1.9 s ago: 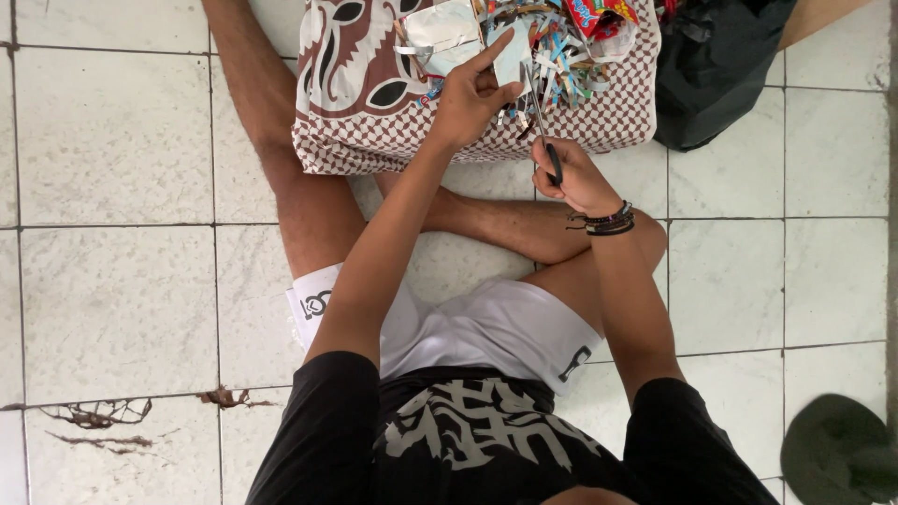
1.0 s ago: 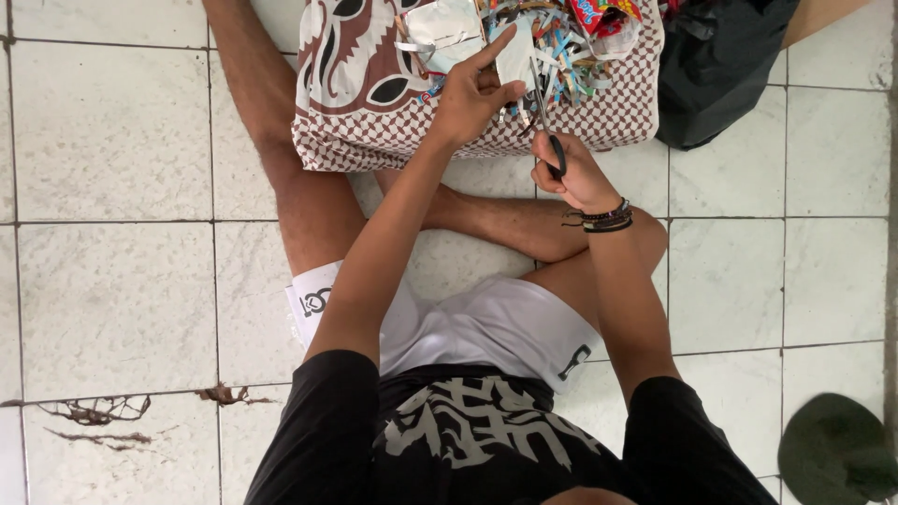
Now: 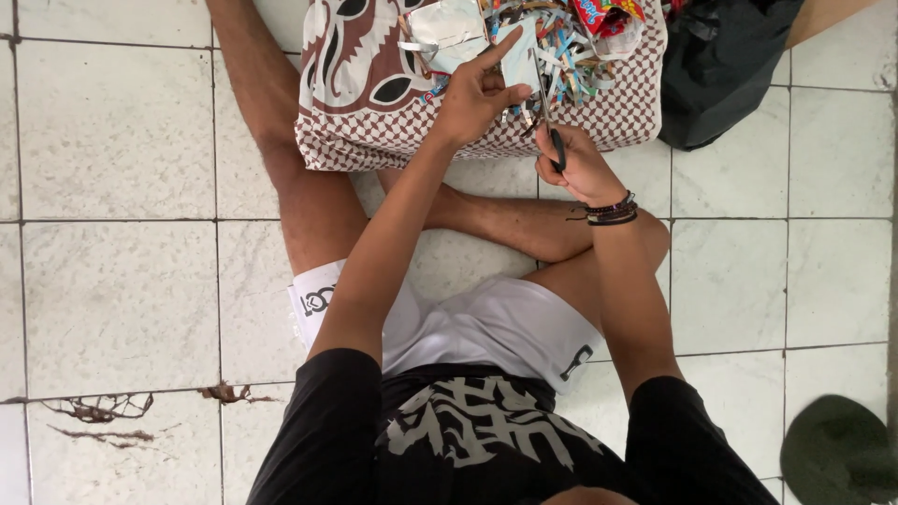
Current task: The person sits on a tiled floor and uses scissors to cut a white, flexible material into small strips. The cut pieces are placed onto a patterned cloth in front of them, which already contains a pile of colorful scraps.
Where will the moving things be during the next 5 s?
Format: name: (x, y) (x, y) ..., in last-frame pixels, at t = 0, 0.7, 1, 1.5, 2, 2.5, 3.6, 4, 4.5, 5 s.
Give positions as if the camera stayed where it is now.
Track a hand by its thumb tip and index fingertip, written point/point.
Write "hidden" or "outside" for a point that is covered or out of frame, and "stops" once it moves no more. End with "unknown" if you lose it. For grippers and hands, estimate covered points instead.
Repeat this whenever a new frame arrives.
black-handled scissors: (547, 115) (548, 103) (547, 101) (549, 93) (551, 88) (553, 83) (552, 83) (557, 94) (546, 131) (545, 127)
left hand: (527, 90)/(518, 31) (532, 94)/(522, 31) (532, 94)/(522, 32) (533, 98)/(528, 38) (533, 99)/(530, 39) (532, 99)/(530, 39) (531, 100)/(530, 40) (525, 89)/(518, 34) (522, 83)/(505, 73) (527, 88)/(517, 75)
right hand: (539, 130)/(555, 161) (542, 118)/(559, 151) (540, 117)/(557, 147) (536, 110)/(547, 140) (538, 101)/(554, 132) (543, 95)/(558, 129) (540, 95)/(558, 126) (549, 104)/(558, 137) (543, 145)/(556, 174) (536, 143)/(556, 173)

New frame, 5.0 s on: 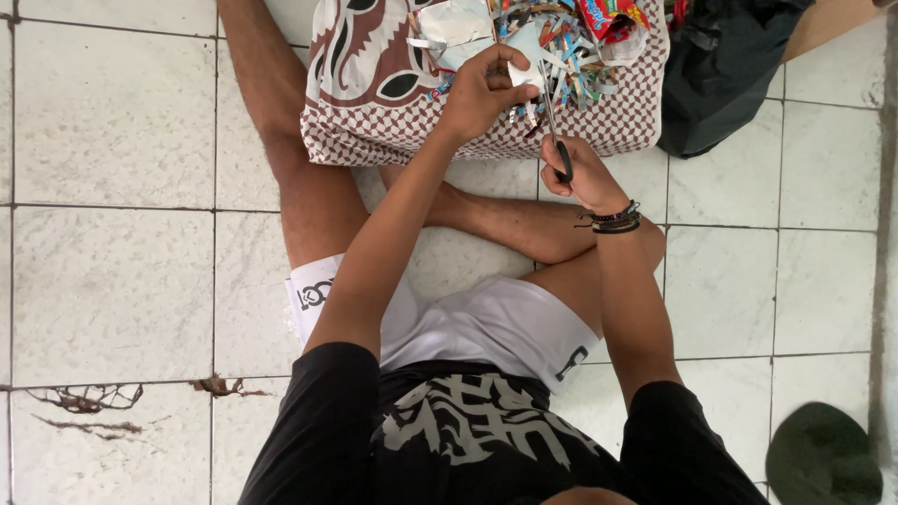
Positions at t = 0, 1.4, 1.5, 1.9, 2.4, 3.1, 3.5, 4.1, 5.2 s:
black-handled scissors: (553, 126) (550, 127) (549, 127) (551, 127) (551, 122) (549, 112) (551, 105) (554, 97) (567, 114)
left hand: (536, 87)/(526, 73) (535, 87)/(529, 53) (535, 86)/(528, 54) (536, 91)/(531, 45) (535, 94)/(527, 39) (537, 97)/(530, 38) (541, 101)/(534, 36) (540, 103)/(544, 41) (535, 90)/(507, 46)
right hand: (544, 141)/(561, 172) (542, 144)/(556, 172) (540, 145)/(558, 173) (543, 143)/(561, 173) (542, 143)/(554, 170) (541, 129)/(550, 158) (540, 121)/(557, 150) (538, 111)/(544, 135) (554, 124)/(564, 153)

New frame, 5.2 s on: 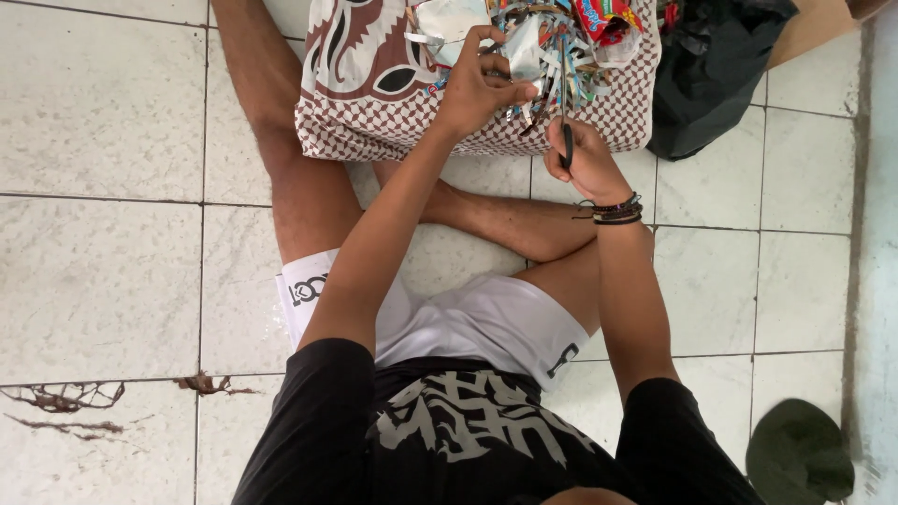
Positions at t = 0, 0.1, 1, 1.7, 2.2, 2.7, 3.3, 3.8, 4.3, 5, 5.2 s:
black-handled scissors: (564, 112) (559, 121) (550, 128) (547, 122) (548, 121) (545, 123) (541, 120) (542, 116) (543, 115) (545, 106) (545, 106)
left hand: (533, 88)/(506, 44) (530, 85)/(504, 38) (527, 83)/(529, 53) (525, 81)/(522, 39) (529, 84)/(523, 36) (530, 76)/(523, 37) (525, 74)/(515, 29) stops
right hand: (551, 123)/(561, 151) (548, 137)/(553, 164) (543, 145)/(549, 174) (541, 139)/(551, 171) (541, 140)/(555, 168) (539, 141)/(551, 171) (533, 139)/(543, 164) (536, 132)/(553, 170) (535, 129)/(551, 161) (539, 123)/(550, 151) (537, 124)/(546, 150)

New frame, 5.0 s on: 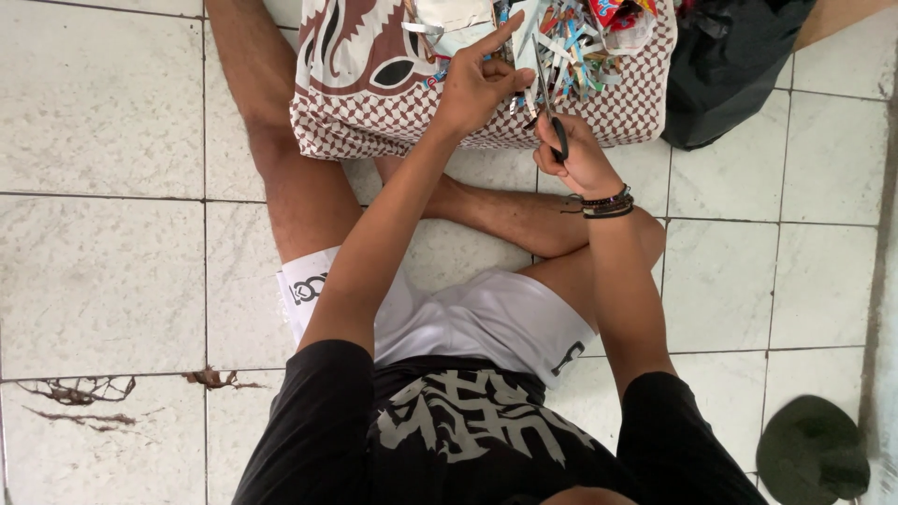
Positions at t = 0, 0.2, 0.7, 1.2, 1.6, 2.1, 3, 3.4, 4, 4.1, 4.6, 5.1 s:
black-handled scissors: (547, 102) (547, 102) (550, 95) (551, 87) (553, 81) (555, 77) (556, 93) (562, 82) (555, 101) (546, 113) (547, 122) (548, 120)
silvery-white wrapper piece: (525, 39) (526, 39) (529, 49) (531, 50) (534, 52) (535, 53) (530, 51) (532, 56) (528, 51) (526, 50) (529, 44) (529, 43)
left hand: (532, 74)/(521, 17) (533, 75)/(522, 15) (534, 80)/(527, 20) (537, 85)/(533, 25) (536, 86)/(537, 28) (535, 87)/(536, 27) (534, 86)/(529, 25) (534, 90)/(538, 29) (531, 81)/(523, 25) stops
right hand: (540, 121)/(553, 149) (538, 122)/(549, 149) (542, 111)/(553, 141) (541, 103)/(552, 135) (540, 94)/(553, 126) (538, 90)/(551, 119) (543, 106)/(552, 138) (557, 86)/(549, 124) (544, 116)/(540, 141) (535, 131)/(543, 157) (539, 138)/(535, 163) (540, 139)/(538, 164)

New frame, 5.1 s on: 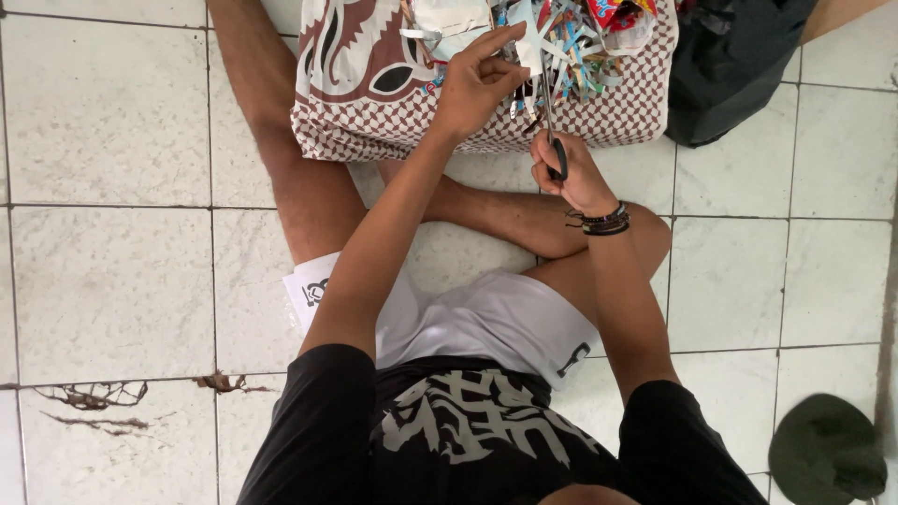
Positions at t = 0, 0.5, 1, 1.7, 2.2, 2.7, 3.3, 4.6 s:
black-handled scissors: (549, 122) (544, 121) (544, 125) (542, 122) (543, 119) (545, 111) (550, 102) (564, 106)
left hand: (525, 74)/(522, 28) (524, 77)/(522, 31) (527, 75)/(524, 34) (529, 81)/(524, 34) (529, 81)/(526, 29) (531, 86)/(529, 27) (531, 93)/(526, 24) (532, 81)/(521, 66)
right hand: (540, 141)/(539, 166) (532, 141)/(542, 166) (530, 145)/(540, 167) (533, 139)/(544, 169) (534, 137)/(543, 165) (535, 127)/(546, 155) (543, 115)/(549, 149) (555, 120)/(548, 149)

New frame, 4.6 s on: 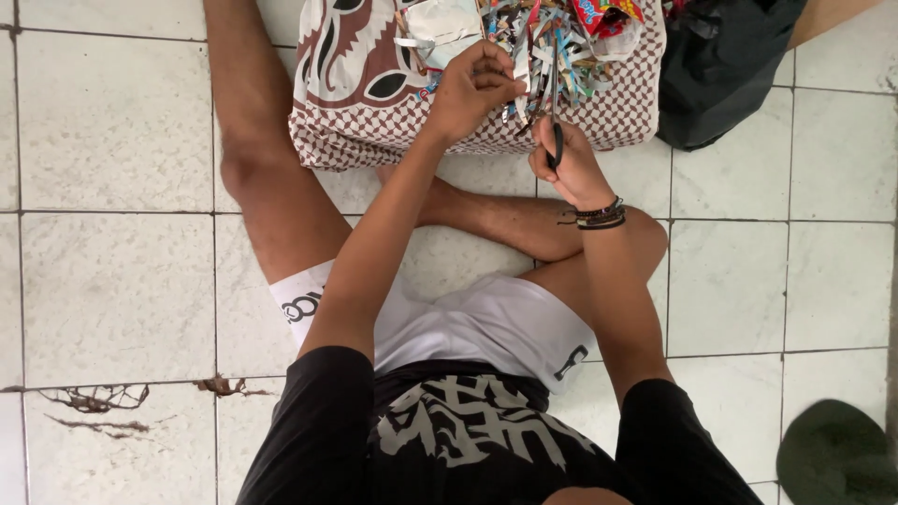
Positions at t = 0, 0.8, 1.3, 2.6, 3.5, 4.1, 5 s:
black-handled scissors: (554, 108) (519, 70) (519, 89) (509, 103) (507, 105) (509, 110) (513, 105)
silvery-white wrapper piece: (521, 65) (492, 37) (504, 37) (501, 40) (496, 39) (504, 44) (503, 32)
left hand: (523, 84)/(512, 70) (500, 64)/(486, 25) (497, 61)/(496, 47) (498, 59)/(484, 53) (491, 55)/(479, 50) (502, 61)/(489, 53) (500, 70)/(482, 29)
right hand: (545, 121)/(539, 150) (519, 75)/(497, 119) (521, 107)/(504, 138) (496, 127)/(494, 143) (490, 133)/(495, 147) (492, 142)/(497, 150) (504, 127)/(499, 153)

